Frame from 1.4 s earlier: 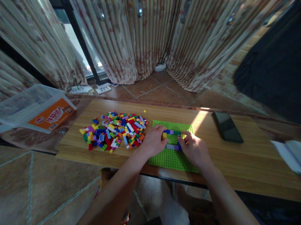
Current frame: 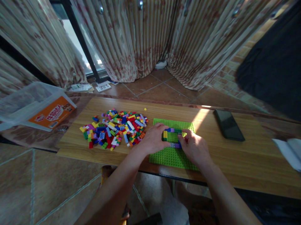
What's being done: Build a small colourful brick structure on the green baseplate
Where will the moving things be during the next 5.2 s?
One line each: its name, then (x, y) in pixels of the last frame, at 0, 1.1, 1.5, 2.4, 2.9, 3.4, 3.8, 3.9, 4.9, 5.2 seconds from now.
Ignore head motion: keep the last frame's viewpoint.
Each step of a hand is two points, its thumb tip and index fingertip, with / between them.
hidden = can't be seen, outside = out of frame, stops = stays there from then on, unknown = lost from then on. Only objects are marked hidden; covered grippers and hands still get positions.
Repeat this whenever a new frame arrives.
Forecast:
left hand: (171, 145)/(170, 130) (170, 145)/(170, 130) (169, 142)/(170, 129) (163, 141)/(171, 130) (164, 141)/(171, 130) (163, 141)/(170, 130) (163, 140)/(170, 130) (163, 140)/(170, 130) (162, 137)/(170, 130) (166, 135)/(169, 130)

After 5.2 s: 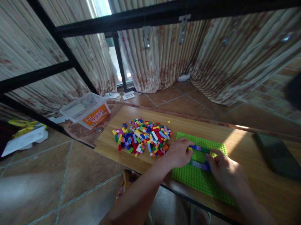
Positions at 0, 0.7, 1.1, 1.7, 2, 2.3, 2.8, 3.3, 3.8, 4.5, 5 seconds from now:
orange and lime green brick stack: hidden hidden hidden hidden hidden hidden hidden hidden (186, 141) (198, 146) (198, 146)
small pale pink brick: hidden hidden hidden hidden hidden hidden hidden hidden (184, 137) (195, 143) (195, 143)
left hand: (192, 151)/(195, 147) (196, 153)/(196, 147) (196, 152)/(194, 147) (194, 149)/(191, 145) (163, 127)/(167, 125) (143, 130)/(148, 124) (145, 131)/(148, 126) (145, 124)/(144, 125) (188, 139)/(189, 137) (200, 147)/(198, 141) (202, 147)/(197, 142)
right hand: (208, 156)/(209, 153) (208, 156)/(209, 153) (208, 156)/(208, 151) (207, 157)/(208, 153) (208, 156)/(208, 151) (207, 153)/(207, 149) (206, 154)/(208, 149) (206, 154)/(207, 149) (199, 149)/(196, 143) (195, 152)/(196, 142) (200, 150)/(197, 144)

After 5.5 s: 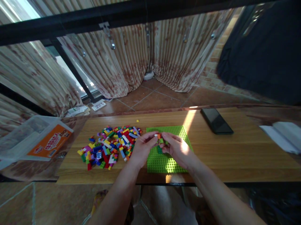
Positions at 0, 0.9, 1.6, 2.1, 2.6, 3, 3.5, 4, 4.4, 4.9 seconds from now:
orange and lime green brick stack: (160, 138) (158, 141) (153, 139) (148, 141) (144, 145) (141, 148) (137, 151) stops
small pale pink brick: (156, 136) hidden hidden (143, 133) hidden hidden hidden hidden hidden hidden
left hand: (160, 138)/(159, 133) (160, 137)/(159, 136) (154, 138)/(155, 137) (143, 133)/(145, 135) (127, 140)/(129, 145) (126, 144)/(126, 141) (121, 138)/(124, 132) (124, 133)/(127, 132) (122, 133)/(126, 133) (124, 134)/(125, 134)
right hand: (163, 134)/(160, 138) (158, 137)/(157, 140) (153, 138)/(153, 140) (148, 139)/(149, 142) (141, 145)/(140, 145) (137, 147)/(135, 139) (137, 146)/(133, 141) (139, 145)/(135, 143) stops

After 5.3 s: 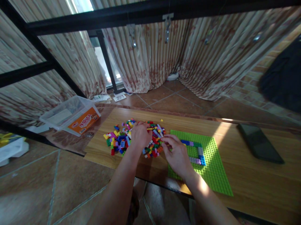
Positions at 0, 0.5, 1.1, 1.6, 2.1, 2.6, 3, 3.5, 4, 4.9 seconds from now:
long yellow brick: (150, 129) (156, 131) (165, 134) (166, 135) (166, 133) (165, 136) (160, 139) (159, 135) (166, 134) (166, 134)
red brick: hidden hidden (161, 135) (163, 137) (165, 138) (166, 140) (166, 139) (167, 138) (177, 138) (173, 138)
left hand: (149, 130)/(149, 129) (147, 131)/(148, 128) (166, 139)/(169, 134) (165, 139)/(171, 135) (166, 135)/(169, 135) (165, 138)/(169, 139) (147, 127)/(150, 125) (149, 129)/(152, 128) (151, 134)/(156, 128) (142, 130)/(148, 125)
right hand: (164, 144)/(159, 141) (164, 143)/(159, 141) (166, 138)/(165, 135) (167, 138)/(165, 136) (169, 138)/(168, 135) (169, 136)/(168, 134) (162, 137)/(161, 138) (161, 137)/(160, 135) (177, 136)/(176, 133) (172, 138)/(172, 133)

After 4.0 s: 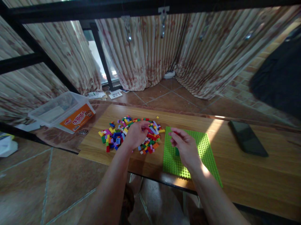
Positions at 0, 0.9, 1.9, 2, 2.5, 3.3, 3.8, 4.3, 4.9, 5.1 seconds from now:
red brick: (172, 134) (168, 134) (201, 139) (200, 138) (192, 141) (184, 142) stops
left hand: (146, 131)/(151, 125) (138, 126)/(143, 122) (172, 138)/(178, 137) (174, 140)/(179, 137) (174, 141)/(179, 140) (174, 143)/(178, 142) (176, 145)/(181, 142) (179, 146)/(183, 144) stops
right hand: (171, 132)/(171, 130) (167, 135)/(167, 130) (198, 140)/(200, 132) (198, 140)/(199, 134) (192, 142)/(188, 139) (188, 142)/(185, 137) (189, 141)/(187, 143) stops

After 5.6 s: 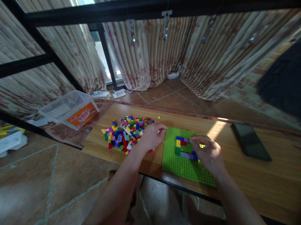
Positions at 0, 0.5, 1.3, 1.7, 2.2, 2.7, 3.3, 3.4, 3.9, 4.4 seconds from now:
orange and lime green brick stack: hidden (156, 146) (190, 144) stops
left hand: (164, 131)/(168, 132) (154, 124)/(158, 124) (157, 127)/(161, 128) (159, 129)/(163, 129) (159, 129)/(163, 131) (160, 130)/(164, 132) (162, 132)/(166, 134) (162, 133)/(167, 135) (158, 128)/(162, 128) (149, 124)/(154, 125)
right hand: (192, 139)/(191, 141) (158, 148)/(155, 143) (194, 145)/(194, 145) (193, 144)/(193, 144) (193, 145)/(193, 144) (192, 141)/(194, 143) (189, 141)/(194, 141) (189, 141)/(194, 141) (190, 140)/(194, 141) (197, 135)/(197, 136)

